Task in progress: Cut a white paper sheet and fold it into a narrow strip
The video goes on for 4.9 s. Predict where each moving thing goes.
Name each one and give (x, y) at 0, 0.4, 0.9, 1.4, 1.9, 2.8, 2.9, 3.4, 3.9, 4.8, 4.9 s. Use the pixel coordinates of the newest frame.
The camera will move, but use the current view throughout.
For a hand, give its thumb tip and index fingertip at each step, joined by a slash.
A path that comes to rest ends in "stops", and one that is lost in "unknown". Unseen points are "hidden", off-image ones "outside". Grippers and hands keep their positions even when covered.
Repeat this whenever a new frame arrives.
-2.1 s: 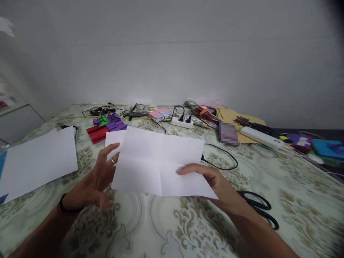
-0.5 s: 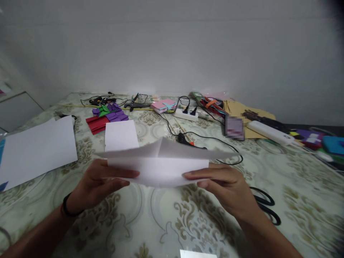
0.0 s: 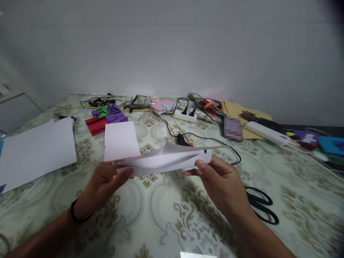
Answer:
creased white paper sheet: (162, 160) (173, 163) (167, 200) (159, 215) (156, 204) (153, 202) (154, 201) (156, 196) (156, 196) (157, 200) (156, 200)
left hand: (133, 171)/(132, 185) (145, 186)/(153, 182) (119, 153)/(134, 151) (148, 204)/(155, 189) (144, 193)/(154, 187) (140, 190)/(148, 191) (137, 189)/(146, 191) (142, 196)/(155, 190) (136, 188)/(152, 182) (142, 197)/(154, 190) (141, 196)/(155, 189)
right hand: (196, 161)/(193, 155) (179, 175)/(174, 170) (168, 188)/(160, 186) (159, 212)/(150, 199) (166, 195)/(159, 189) (165, 195)/(162, 194) (165, 194)/(163, 194) (171, 192)/(173, 192) (167, 195)/(164, 188) (168, 189)/(160, 183) (167, 190)/(160, 185)

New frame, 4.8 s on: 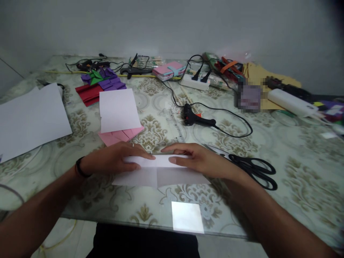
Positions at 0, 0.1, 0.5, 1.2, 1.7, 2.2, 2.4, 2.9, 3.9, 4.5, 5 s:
left hand: (142, 167)/(155, 160) (141, 166)/(156, 160) (136, 160)/(152, 155) (147, 163)/(150, 155) (142, 169)/(147, 158) (139, 169)/(149, 163) (138, 168)/(148, 163) (138, 168)/(146, 161) (143, 171)/(153, 159) (146, 172)/(154, 163) (142, 164)/(151, 153)
right hand: (169, 160)/(161, 153) (168, 160)/(161, 156) (172, 162)/(169, 161) (168, 166)/(166, 165) (161, 176)/(155, 155) (162, 179)/(156, 162) (162, 176)/(156, 159) (162, 172)/(157, 157) (163, 166)/(158, 156) (160, 170)/(154, 160) (166, 160)/(161, 154)

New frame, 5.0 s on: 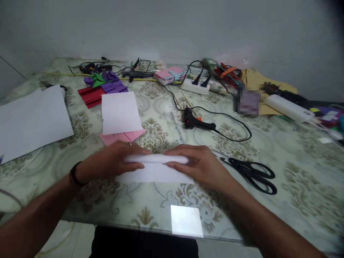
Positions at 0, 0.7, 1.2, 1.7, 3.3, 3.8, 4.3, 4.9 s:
creased white paper sheet: (155, 166) (153, 146) (148, 150) (144, 153) (152, 189) (154, 190) (157, 192) (158, 191)
left hand: (145, 166)/(152, 155) (141, 143)/(138, 132) (141, 149)/(134, 149) (144, 159)/(133, 163) unknown
right hand: (168, 163)/(163, 157) (170, 155)/(167, 144) (168, 158)/(161, 148) (159, 166)/(155, 157) (174, 167)/(172, 153) (173, 162)/(172, 155) (173, 167)/(178, 171) (170, 164)/(175, 169)

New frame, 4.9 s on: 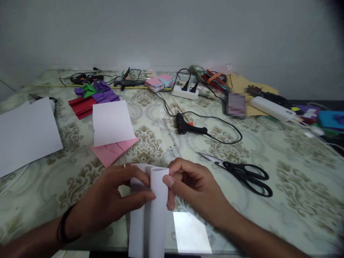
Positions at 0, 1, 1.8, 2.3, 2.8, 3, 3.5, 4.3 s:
creased white paper sheet: (150, 209) (158, 146) hidden hidden hidden hidden hidden (171, 92)
left hand: (153, 192)/(149, 191) (156, 153)/(150, 149) unknown
right hand: (161, 178)/(168, 182) (170, 157)/(175, 156) unknown

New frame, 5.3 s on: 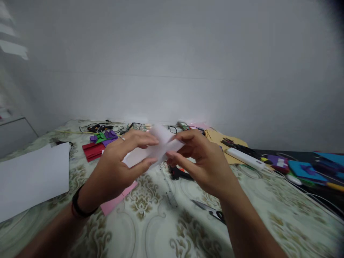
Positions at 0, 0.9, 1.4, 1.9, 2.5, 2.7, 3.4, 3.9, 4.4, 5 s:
creased white paper sheet: (161, 147) (153, 218) (150, 224) (149, 228) (150, 228) (145, 233) (139, 235) (138, 240) (138, 239) (134, 232)
left hand: (153, 157)/(158, 146) (134, 234)/(144, 231) (129, 245)/(145, 240) outside/(142, 251) outside/(150, 253) outside outside/(156, 247) (128, 209)/(127, 193) (138, 209)/(142, 198) (135, 217)/(138, 186)
right hand: (168, 153)/(173, 144) (172, 242)/(165, 229) (174, 246)/(160, 240) outside/(159, 244) (170, 249)/(160, 241) (172, 237)/(163, 228) (166, 250)/(157, 230) (167, 231)/(158, 215) (156, 251)/(149, 224) outside/(140, 222)

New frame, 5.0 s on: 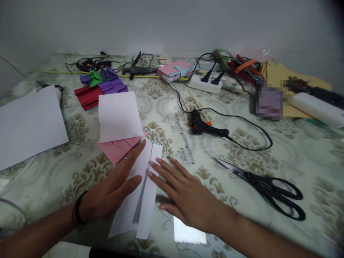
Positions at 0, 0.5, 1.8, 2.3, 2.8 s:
creased white paper sheet: (139, 186) (141, 188) hidden (163, 161) (153, 202)
right hand: (158, 204)/(147, 174) (157, 206)/(147, 176) (176, 170)/(172, 156) (183, 167)/(176, 148) (176, 176)/(165, 175)

